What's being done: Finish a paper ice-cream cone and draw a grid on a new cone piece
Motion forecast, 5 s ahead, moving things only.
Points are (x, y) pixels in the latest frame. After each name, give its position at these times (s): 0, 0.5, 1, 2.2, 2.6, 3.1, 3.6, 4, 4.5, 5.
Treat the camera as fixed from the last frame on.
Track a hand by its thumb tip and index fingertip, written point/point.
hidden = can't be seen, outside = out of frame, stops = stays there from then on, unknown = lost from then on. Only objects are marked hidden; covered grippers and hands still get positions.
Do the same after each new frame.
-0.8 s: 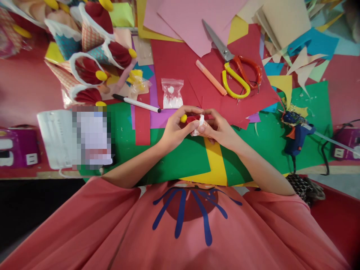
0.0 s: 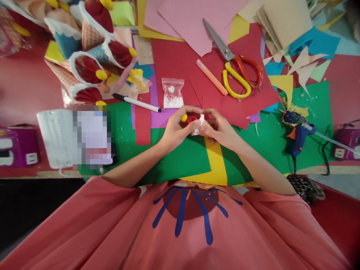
left hand: (201, 121)/(200, 113) (201, 120)/(200, 113) (197, 117)/(198, 110) (200, 120)/(203, 117) (200, 120)/(202, 117) (199, 119)/(202, 116) (196, 116)/(196, 107) (198, 118)/(199, 112) (200, 122)/(202, 118) (199, 122)/(202, 116)

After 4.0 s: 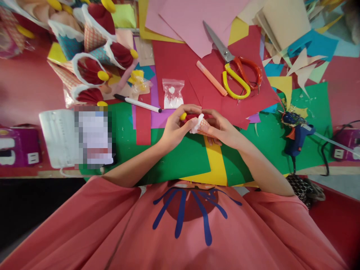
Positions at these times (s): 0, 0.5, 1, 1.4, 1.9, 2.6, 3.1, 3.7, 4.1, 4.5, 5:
left hand: (198, 119)/(199, 112) (200, 123)/(202, 118) (199, 123)/(202, 116) (198, 123)/(202, 116) (194, 119)/(197, 112) (200, 126)/(199, 108) (202, 125)/(202, 112) (202, 124)/(204, 118) (201, 123)/(204, 119) (200, 123)/(203, 118) (196, 118)/(196, 106)
right hand: (198, 126)/(197, 114) (199, 123)/(197, 118) (197, 126)/(196, 118) (197, 127)/(196, 117) (199, 127)/(197, 117) (200, 127)/(201, 114) (202, 122)/(199, 114) (198, 128)/(199, 125) (199, 126)/(197, 123) (200, 126)/(197, 124) (200, 127)/(197, 114)

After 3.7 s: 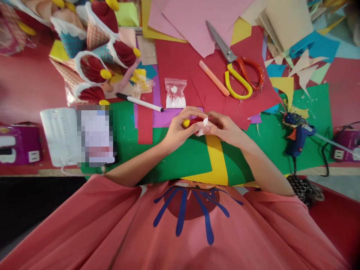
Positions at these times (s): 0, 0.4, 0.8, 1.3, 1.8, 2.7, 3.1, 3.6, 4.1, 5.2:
paper ice-cream cone with red swirl, white trim and yellow top: (204, 127) (204, 127) (203, 126) (201, 120) (203, 125) (204, 127) (204, 127) (203, 126) (201, 120) (204, 125)
left hand: (204, 123)/(207, 118) (204, 123)/(206, 119) (203, 123)/(205, 117) (199, 118)/(198, 105) (204, 122)/(206, 117) (204, 122)/(208, 119) (204, 122)/(207, 118) (203, 121)/(207, 118) (194, 111)/(198, 105) (204, 122)/(199, 120)
right hand: (200, 127)/(201, 124) (202, 126)/(199, 123) (202, 125)/(199, 124) (202, 126)/(199, 113) (202, 123)/(203, 125) (200, 126)/(207, 130) (198, 125)/(209, 130) (199, 126)/(208, 130) (204, 126)/(199, 122) (200, 129)/(200, 125)

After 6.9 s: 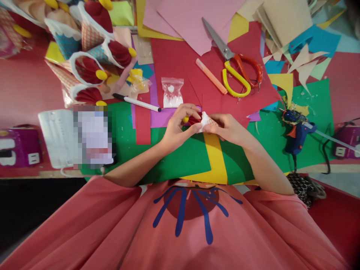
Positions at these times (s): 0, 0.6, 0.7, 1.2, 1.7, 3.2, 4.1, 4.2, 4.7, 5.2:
paper ice-cream cone with red swirl, white trim and yellow top: (204, 122) (205, 123) (205, 123) (204, 123) (202, 121) (201, 117) (202, 117) (203, 117) (201, 113) (200, 111)
left hand: (203, 125)/(199, 120) (203, 124)/(199, 121) (204, 125)/(199, 122) (203, 124)/(198, 121) (199, 120)/(196, 118) (197, 116)/(197, 103) (206, 128)/(205, 105) (208, 130)/(206, 103) (203, 120)/(204, 110) (200, 114)/(206, 114)
right hand: (199, 127)/(207, 130) (202, 128)/(205, 130) (202, 129)/(205, 129) (203, 129)/(203, 128) (202, 127)/(202, 127) (207, 124)/(203, 104) (206, 123)/(209, 125) (207, 124)/(208, 120) (210, 125)/(200, 109) (212, 123)/(201, 107)

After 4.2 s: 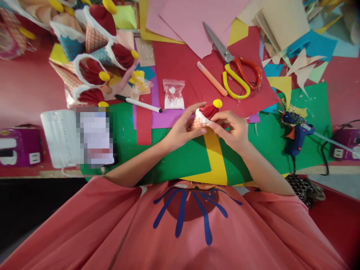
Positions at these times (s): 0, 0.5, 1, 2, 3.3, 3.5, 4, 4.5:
paper ice-cream cone with red swirl, white trim and yellow top: (203, 118) (201, 114) (200, 112) (198, 109) (200, 110) stops
left hand: (209, 131)/(206, 104) (203, 121)/(204, 112) (200, 116)/(206, 115) (197, 109)/(205, 114) (201, 111)/(207, 117) (202, 113)/(208, 119) (204, 114)/(208, 122) (202, 112)/(208, 119)
right hand: (207, 125)/(208, 121) (210, 126)/(200, 111) (212, 125)/(202, 108) (211, 125)/(205, 104) (209, 124)/(201, 106) (208, 124)/(202, 104) (210, 125)/(203, 103) (215, 122)/(211, 97)

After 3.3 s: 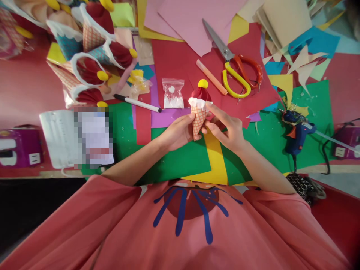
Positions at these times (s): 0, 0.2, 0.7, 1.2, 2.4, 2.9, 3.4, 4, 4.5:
paper ice-cream cone with red swirl, white trim and yellow top: (200, 109) (200, 109) (202, 111) (202, 110) (200, 110) (200, 111) (200, 112) (203, 115) (204, 111)
left hand: (200, 110)/(207, 116) (202, 112)/(208, 118) (204, 113)/(208, 121) (202, 111)/(208, 118) (203, 115)/(207, 120) (205, 119)/(204, 119) (208, 123)/(204, 117) (211, 129)/(205, 118) (209, 124)/(205, 115)
right hand: (209, 124)/(201, 105) (208, 124)/(202, 103) (210, 124)/(203, 102) (215, 121)/(211, 96) (212, 121)/(206, 100) (207, 130)/(196, 114) (211, 122)/(210, 101) (206, 121)/(213, 103) (220, 116)/(219, 98)

